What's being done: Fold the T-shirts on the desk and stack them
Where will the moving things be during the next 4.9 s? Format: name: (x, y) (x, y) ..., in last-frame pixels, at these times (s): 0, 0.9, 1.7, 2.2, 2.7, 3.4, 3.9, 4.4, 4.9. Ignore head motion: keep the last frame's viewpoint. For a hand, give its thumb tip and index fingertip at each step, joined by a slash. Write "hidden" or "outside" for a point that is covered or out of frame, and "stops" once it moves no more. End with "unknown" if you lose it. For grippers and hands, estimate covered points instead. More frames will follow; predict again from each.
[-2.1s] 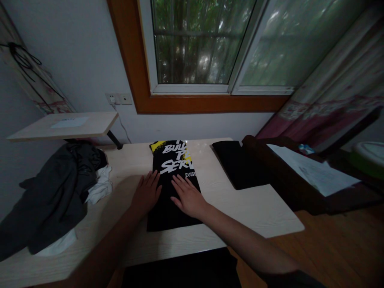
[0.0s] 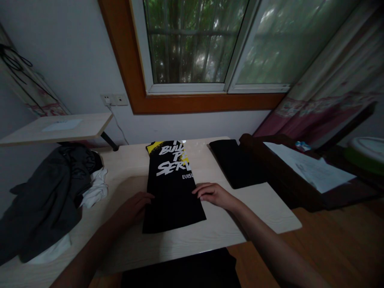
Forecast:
black T-shirt with white and yellow print: (172, 184) (171, 185) (172, 193) (174, 201) (168, 184) (170, 192) (170, 199) (171, 198) (170, 189)
left hand: (144, 206)/(151, 205) (146, 206)/(156, 203) (142, 217)/(150, 215) (144, 230)/(149, 233) (146, 173)/(148, 172) (152, 187)/(144, 169) (151, 189)/(146, 172) (150, 174)/(146, 162) (151, 162)/(147, 156)
right hand: (200, 199)/(198, 200) (197, 197)/(194, 198) (211, 201)/(206, 200) (217, 206)/(212, 200) (191, 165)/(192, 164) (195, 211)/(180, 191) (189, 198)/(181, 192) (191, 170)/(186, 165) (185, 164)/(183, 156)

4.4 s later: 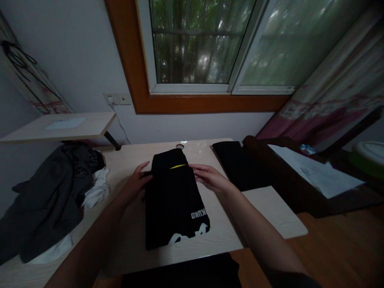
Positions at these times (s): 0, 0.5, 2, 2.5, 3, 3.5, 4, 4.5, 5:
black T-shirt with white and yellow print: (174, 200) (173, 191) (174, 190) (174, 191) (174, 192) (174, 192) (174, 190) (169, 185) (169, 186)
left hand: (153, 175)/(149, 163) (154, 162)/(150, 157) (149, 159)/(145, 150) (169, 170)/(169, 159) (159, 168)/(157, 159) (163, 169)/(164, 157) (180, 172)/(181, 162) (163, 167)/(165, 159) (149, 167)/(149, 159)
right hand: (195, 172)/(190, 166) (189, 165)/(187, 157) (185, 162)/(183, 153) (173, 168)/(171, 159) (180, 164)/(182, 156) (196, 165)/(191, 158) stops

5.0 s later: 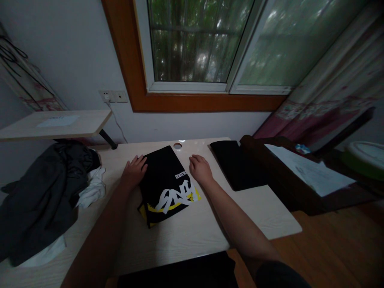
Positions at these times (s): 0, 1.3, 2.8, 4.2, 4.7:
left hand: (146, 166)/(146, 158) (141, 166)/(137, 157) (147, 167)/(143, 157) (147, 168)/(147, 157) (158, 168)/(161, 160)
right hand: (191, 163)/(189, 158) (182, 174)/(177, 166) (185, 167)/(182, 161) (182, 168)/(184, 156) (177, 165)/(173, 156)

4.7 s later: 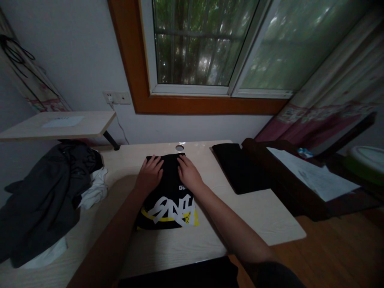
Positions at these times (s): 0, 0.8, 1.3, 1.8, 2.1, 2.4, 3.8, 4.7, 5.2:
black T-shirt with white and yellow print: (167, 193) (167, 193) (167, 193) (167, 190) (167, 170) (164, 156) (169, 177) (171, 188) (172, 189)
left hand: (161, 170)/(164, 162) (143, 177)/(143, 169) (154, 186)/(148, 170) (154, 180)/(148, 165) (152, 160)/(144, 145) (148, 167)/(144, 151) (150, 199)/(156, 185) (153, 188)/(148, 168) (154, 184)/(146, 169)
right hand: (179, 167)/(176, 158) (188, 175)/(187, 165) (185, 184)/(186, 171) (188, 176)/(187, 170) (189, 157)/(189, 153) (190, 163)/(188, 157) (192, 185)/(187, 176) (193, 185)/(191, 164) (190, 177)/(188, 167)

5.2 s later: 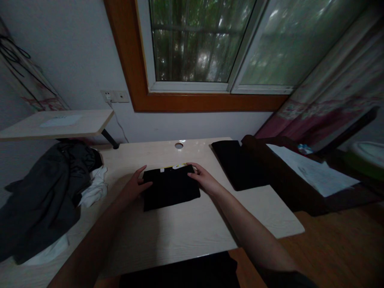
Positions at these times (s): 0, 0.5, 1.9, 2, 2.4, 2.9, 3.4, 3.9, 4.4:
left hand: (153, 182)/(145, 167) (146, 174)/(142, 165) (149, 177)/(150, 168) (143, 176)/(145, 168) (134, 173)/(135, 167) (145, 176)/(145, 168) stops
right hand: (188, 174)/(187, 164) (187, 169)/(187, 158) (181, 174)/(180, 163) (186, 172)/(186, 162) (195, 167)/(192, 162) (193, 167)/(189, 165) (190, 171)/(188, 164) stops

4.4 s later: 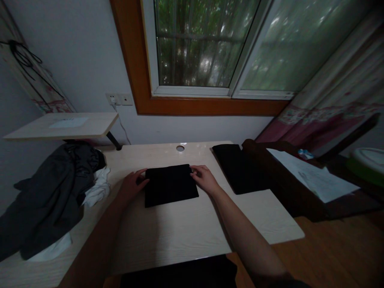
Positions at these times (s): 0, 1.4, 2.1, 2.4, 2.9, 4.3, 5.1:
black T-shirt with white and yellow print: (170, 185) (171, 184) (169, 182) (169, 182) (168, 182) (168, 176) (159, 185)
left hand: (147, 180)/(147, 170) (146, 179)/(146, 169) (144, 173)/(144, 168) (147, 176)/(146, 168) (146, 175)/(148, 168) (149, 181)/(154, 174) (148, 177)/(145, 166)
right hand: (192, 174)/(189, 167) (192, 174)/(189, 167) (191, 175)/(185, 169) (191, 175)/(186, 169) (192, 175)/(186, 170) (182, 177)/(182, 168) (173, 190)/(176, 194)

